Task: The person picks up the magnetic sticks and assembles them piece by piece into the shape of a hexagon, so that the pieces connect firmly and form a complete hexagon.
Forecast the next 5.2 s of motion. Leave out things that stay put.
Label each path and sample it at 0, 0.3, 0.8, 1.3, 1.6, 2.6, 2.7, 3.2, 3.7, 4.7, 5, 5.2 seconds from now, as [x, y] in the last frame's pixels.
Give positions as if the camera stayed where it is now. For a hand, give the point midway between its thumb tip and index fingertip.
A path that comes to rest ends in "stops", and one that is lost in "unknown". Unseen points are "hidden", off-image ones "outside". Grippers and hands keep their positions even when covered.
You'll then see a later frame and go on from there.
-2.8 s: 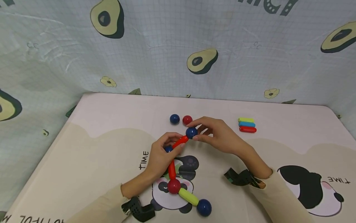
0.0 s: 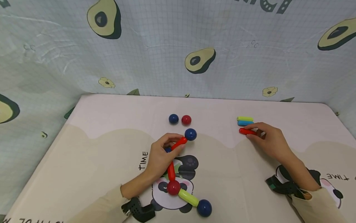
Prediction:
magnetic stick and ball assembly: [171, 172] [171, 172] [171, 172] [171, 173] [171, 173] [167, 176] [166, 177] [163, 181] [162, 186] stops
dark blue magnetic ball: [190, 134] [190, 134] [190, 134] [190, 134] [190, 134] [179, 136] [177, 136] [172, 138] [168, 141] [165, 140] stops
red magnetic stick: [248, 132] [247, 132] [224, 130] [210, 133] [207, 134] [193, 132] [192, 133] [187, 135] [183, 139] [180, 137] stops
left hand: [181, 141] [181, 141] [181, 141] [181, 141] [181, 141] [175, 134] [176, 134] [175, 138] [174, 140] [175, 137] stops
right hand: [245, 133] [243, 133] [223, 132] [207, 134] [204, 135] [189, 134] [188, 135] [185, 138] [181, 141] [184, 121] stops

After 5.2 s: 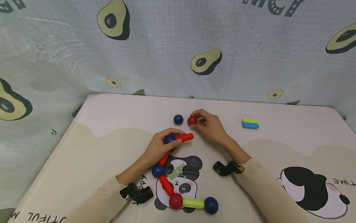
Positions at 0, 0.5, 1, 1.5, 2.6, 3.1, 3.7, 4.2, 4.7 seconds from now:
red magnetic ball: [192, 121] [205, 130] [206, 134] [203, 133] [199, 139] stops
right hand: [189, 122] [203, 130] [205, 135] [202, 133] [198, 139] [228, 126] [249, 127] stops

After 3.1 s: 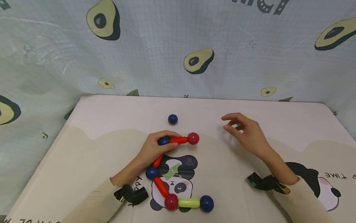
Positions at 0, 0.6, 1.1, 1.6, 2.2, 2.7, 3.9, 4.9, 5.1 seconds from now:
magnetic stick and ball assembly: [161, 186] [161, 187] [161, 187] [161, 186] [161, 187] hidden [161, 187] [158, 200] [158, 201]
dark blue magnetic ball: [164, 141] [164, 142] [164, 142] [165, 141] [164, 141] hidden [161, 140] [143, 160] [143, 160]
red magnetic stick: [179, 141] [179, 141] [179, 141] [179, 141] [179, 141] hidden [176, 140] [158, 143] [157, 142]
red magnetic ball: [193, 138] [193, 139] [193, 139] [193, 139] [194, 139] hidden [190, 137] [166, 139] [164, 138]
light blue magnetic stick: [244, 123] [244, 123] [245, 124] [245, 126] [242, 128] [236, 128] [203, 143] [179, 142] [178, 141]
right hand: [221, 124] [242, 124] [242, 125] [243, 126] [241, 127] [233, 128] [201, 141] [177, 139] [176, 139]

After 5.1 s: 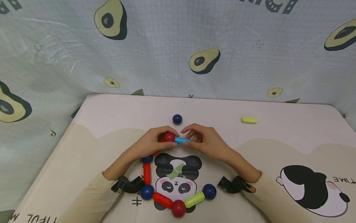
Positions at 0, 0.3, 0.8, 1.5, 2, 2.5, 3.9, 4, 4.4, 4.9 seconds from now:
red magnetic stick: [162, 141] [160, 139] [155, 153] stops
red magnetic ball: [169, 138] [168, 137] [165, 136] [163, 135] stops
light blue magnetic stick: [183, 141] [182, 140] [179, 139] [177, 139] stops
dark blue magnetic ball: [177, 119] [177, 119] [177, 119] [177, 120] [179, 121] [187, 129] [191, 142] stops
right hand: [181, 139] [181, 138] [182, 134] [178, 121] [174, 124] [182, 129] [186, 144] [186, 144] [185, 144] [209, 133]

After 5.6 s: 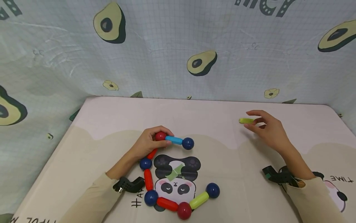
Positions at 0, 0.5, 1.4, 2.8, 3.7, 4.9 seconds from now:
red magnetic stick: [152, 154] [152, 153] [152, 153] [152, 154] [152, 153] [158, 149]
dark blue magnetic ball: [188, 144] [188, 143] [188, 143] [188, 144] [188, 145] [191, 152]
lime green magnetic stick: [247, 121] [247, 121] [246, 119] [207, 147] [199, 153] [199, 166]
right hand: [244, 120] [246, 122] [242, 119] [204, 145] [196, 151] [194, 158]

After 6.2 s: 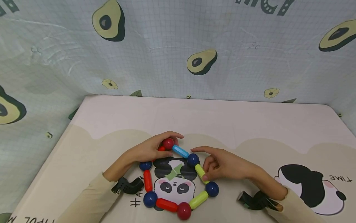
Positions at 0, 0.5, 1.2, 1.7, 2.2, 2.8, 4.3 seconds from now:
magnetic stick and ball assembly: [167, 205] [171, 200] [178, 193] [187, 184] [189, 180] stops
dark blue magnetic ball: [145, 165] [146, 164] [150, 163] [159, 157] [160, 155] stops
red magnetic stick: [161, 149] [161, 148] [163, 146] [170, 142] stops
red magnetic ball: [168, 144] [167, 141] [170, 137] [177, 134] [177, 132] stops
light blue magnetic stick: [180, 151] [179, 146] [184, 140] [190, 134] stops
dark blue magnetic ball: [193, 160] [193, 152] [198, 143] [204, 135] stops
lime green magnetic stick: [201, 173] [203, 165] [206, 155] [212, 146] stops
left hand: [175, 146] [174, 144] [173, 139] [173, 136] [173, 134] [164, 154] [162, 154]
right hand: [194, 164] [196, 157] [201, 149] [208, 142] [209, 139] [215, 156] [216, 157]

